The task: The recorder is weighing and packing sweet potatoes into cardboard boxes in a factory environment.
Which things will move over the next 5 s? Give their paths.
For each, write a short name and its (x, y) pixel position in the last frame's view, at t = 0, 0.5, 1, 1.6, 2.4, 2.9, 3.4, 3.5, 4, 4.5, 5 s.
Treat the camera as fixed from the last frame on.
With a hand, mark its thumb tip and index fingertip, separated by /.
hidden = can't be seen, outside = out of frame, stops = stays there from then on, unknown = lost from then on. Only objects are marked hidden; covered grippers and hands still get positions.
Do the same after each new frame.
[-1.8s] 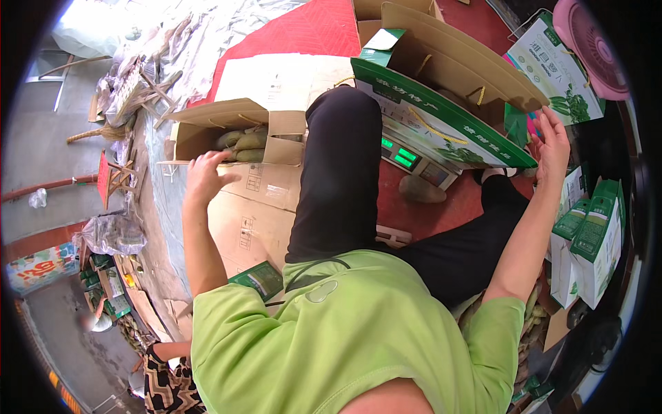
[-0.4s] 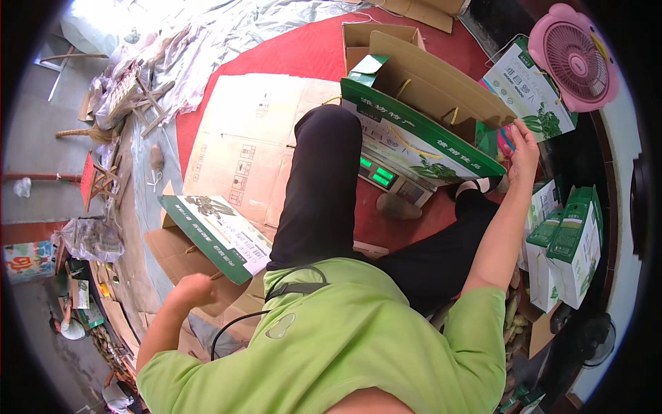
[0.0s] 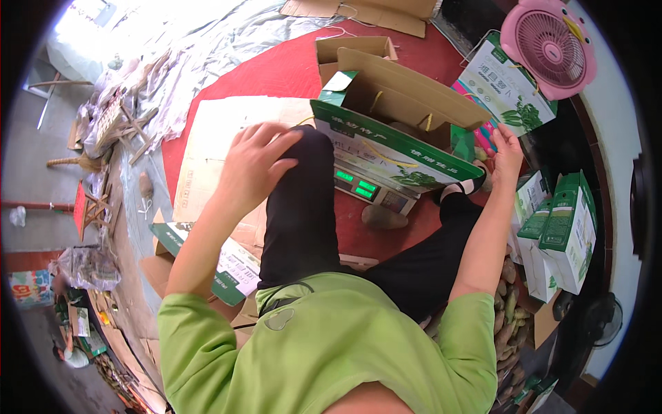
green and white cardboard gift box: (401, 126) (400, 125) (396, 126) (385, 111) (205, 154) (208, 257) (197, 246) (190, 255) (234, 212) stops
left hand: (289, 163)/(298, 134) (369, 133)/(367, 125) (334, 89)/(327, 99) (315, 74)/(310, 94) (157, 160)/(173, 168) (168, 256)/(176, 263) (147, 244)/(147, 244) (126, 244)/(118, 247) (167, 167)/(157, 155) (396, 132)/(410, 108) (398, 159)/(407, 141)
right hand: (495, 129)/(497, 124) (489, 131)/(491, 127) (468, 151)/(463, 153) (476, 126)/(467, 127) (262, 121)/(266, 120) (242, 241)/(252, 230) (226, 224)/(228, 216) (214, 217)/(215, 210) (383, 110)/(380, 99) (555, 189)/(564, 192) (575, 184)/(581, 191)

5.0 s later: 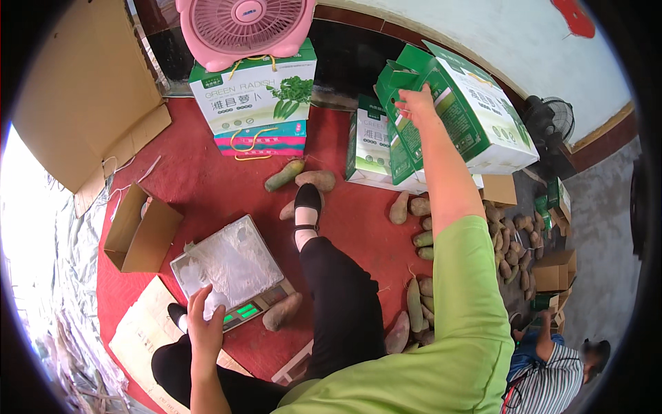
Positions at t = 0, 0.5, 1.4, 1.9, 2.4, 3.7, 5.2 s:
green and white cardboard gift box: (412, 119) (410, 122) (434, 138) (157, 249) (189, 269) (200, 269) (200, 269)
slender green root vegetable: hidden hidden hidden hidden hidden (364, 307) (227, 246)
left hand: (221, 311)/(210, 289) (224, 314)/(214, 290) (186, 313)/(167, 292) (147, 328)/(99, 326) (182, 334)/(181, 333) (176, 339)/(176, 329) (211, 329)/(209, 326)
right hand: (399, 91)/(412, 86) (408, 86)/(428, 85) (605, 177)/(567, 84) (243, 192)/(223, 191) (270, 224)/(267, 226) (355, 314)/(366, 308) (223, 294)/(189, 273)

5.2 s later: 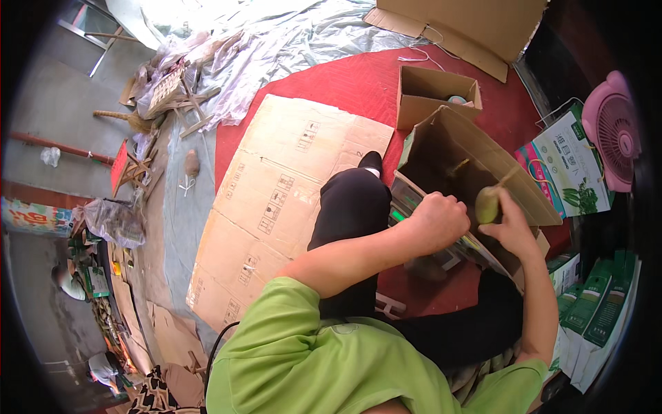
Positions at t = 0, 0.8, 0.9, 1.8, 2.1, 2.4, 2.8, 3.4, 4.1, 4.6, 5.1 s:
slender green root vegetable: (487, 204) (441, 210) (439, 210) (439, 210) (439, 210) (439, 210) (439, 210) (439, 210) hidden hidden hidden
plump brown root vegetable: hidden hidden hidden (457, 366) (454, 349) (456, 347) (453, 352) (515, 307) (494, 198) hidden hidden
left hand: (450, 229)/(450, 225) (441, 219)/(447, 217) (439, 216)/(446, 214) (446, 201)/(449, 195) (444, 199)/(446, 194) (439, 198)/(438, 186) (436, 210)/(452, 208) (436, 213)/(450, 211) (442, 211)/(448, 208) (445, 207)/(450, 202) (441, 197)/(447, 192)
right hand: (483, 228)/(489, 190) (560, 232)/(564, 213) (568, 242)/(571, 226) (419, 315)/(421, 312) (423, 330)/(424, 329) (448, 347)/(455, 346) (444, 342)/(449, 339) (510, 308)/(528, 306) (488, 222)/(498, 202) (553, 268)/(560, 261) (450, 384)/(452, 390)

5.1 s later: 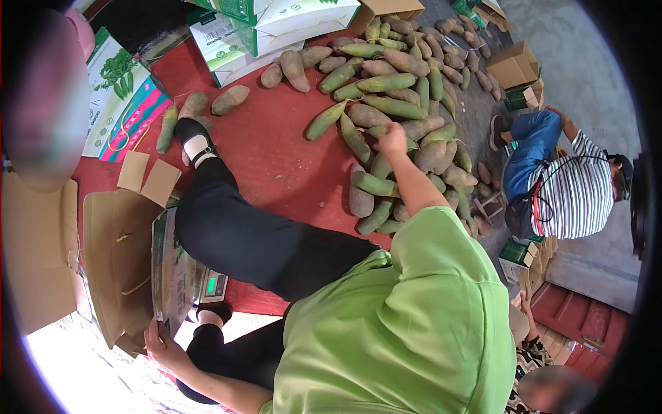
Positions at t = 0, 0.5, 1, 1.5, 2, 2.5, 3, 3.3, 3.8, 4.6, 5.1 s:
olive green root vegetable: (381, 166) (381, 166) (382, 155) (239, 103) (116, 274) hidden hidden hidden hidden (172, 259) (172, 259)
grey-brown root vegetable: hidden hidden hidden hidden hidden hidden (396, 187) (396, 187) (387, 186) (239, 161) (140, 288)
green root vegetable: (376, 185) (376, 185) (376, 185) (376, 185) (369, 172) (365, 165) stops
left hand: (159, 325)/(153, 317) (157, 325)/(151, 323) (160, 323)/(155, 316) (164, 327)/(156, 316) (164, 325)/(158, 311) (158, 329)/(153, 318) (156, 325)/(151, 320) (155, 328)/(149, 324) (156, 329)/(151, 324) (170, 331)/(163, 317) (171, 331)/(164, 314)
right hand: (378, 135)/(386, 126) (382, 146)/(395, 132) (362, 160)/(362, 144) (282, 94)/(278, 62) (114, 266)/(97, 250) (187, 150)/(185, 140) (356, 170)/(358, 165) (339, 181)/(336, 174) (390, 201)/(388, 179) (316, 141)/(293, 103) (159, 266)/(140, 262)

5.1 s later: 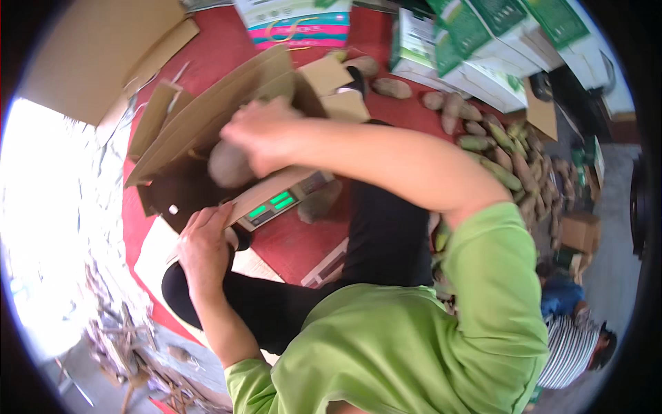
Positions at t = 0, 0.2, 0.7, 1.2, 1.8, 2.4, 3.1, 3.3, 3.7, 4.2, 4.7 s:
grey-brown root vegetable: (232, 162) (220, 170) (200, 183) stops
green root vegetable: (444, 219) (444, 219) (444, 219) (439, 218) (440, 214) (437, 163) (221, 131) (220, 164) (250, 140) stops
large purplish-brown root vegetable: (424, 229) (424, 229) (424, 229) (424, 229) (424, 229) (424, 229) (424, 229) (424, 229) (424, 229) (387, 186) (391, 164)
left hand: (220, 226)/(230, 205) (215, 226)/(223, 207) (203, 215)/(208, 201) (203, 210)/(201, 200) (205, 215)/(199, 207) (213, 222)/(214, 208) (234, 230)/(227, 220) (221, 224)/(217, 211) (204, 218)/(207, 206) (188, 218)/(187, 204) (228, 228)/(216, 220)
right hand: (267, 161)/(245, 141) (210, 169)/(200, 156) (444, 145)/(447, 133) (427, 234)/(434, 232) (433, 221)/(449, 220) (432, 176)/(449, 163) (236, 146)/(210, 115) (219, 157)/(196, 135) (397, 99)/(396, 80) (394, 197)/(396, 171) (380, 189)/(372, 167)

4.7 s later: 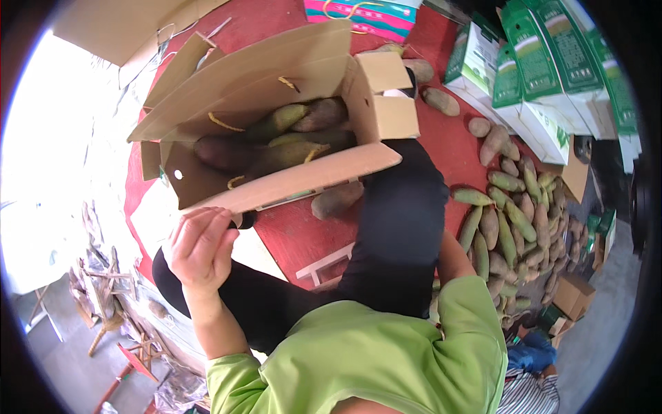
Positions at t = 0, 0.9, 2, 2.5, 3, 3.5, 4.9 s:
large purplish-brown root vegetable: (427, 186) (496, 103) (224, 192) stops
oval grey-brown root vegetable: (337, 200) (337, 200) (337, 200) (337, 200) (337, 200) (330, 206) (378, 215)
left hand: (238, 228)/(226, 215) (238, 220)/(227, 202) (231, 203)/(222, 186) (227, 199)/(216, 182) (228, 199)/(213, 178) (237, 199)/(215, 182) (230, 202)/(217, 186)
right hand: (403, 201)/(402, 176) (489, 123)/(528, 74) (337, 71)/(330, 21) (442, 170)/(443, 158) (371, 192)/(364, 175) (364, 210)/(348, 196) (392, 222)/(387, 208)

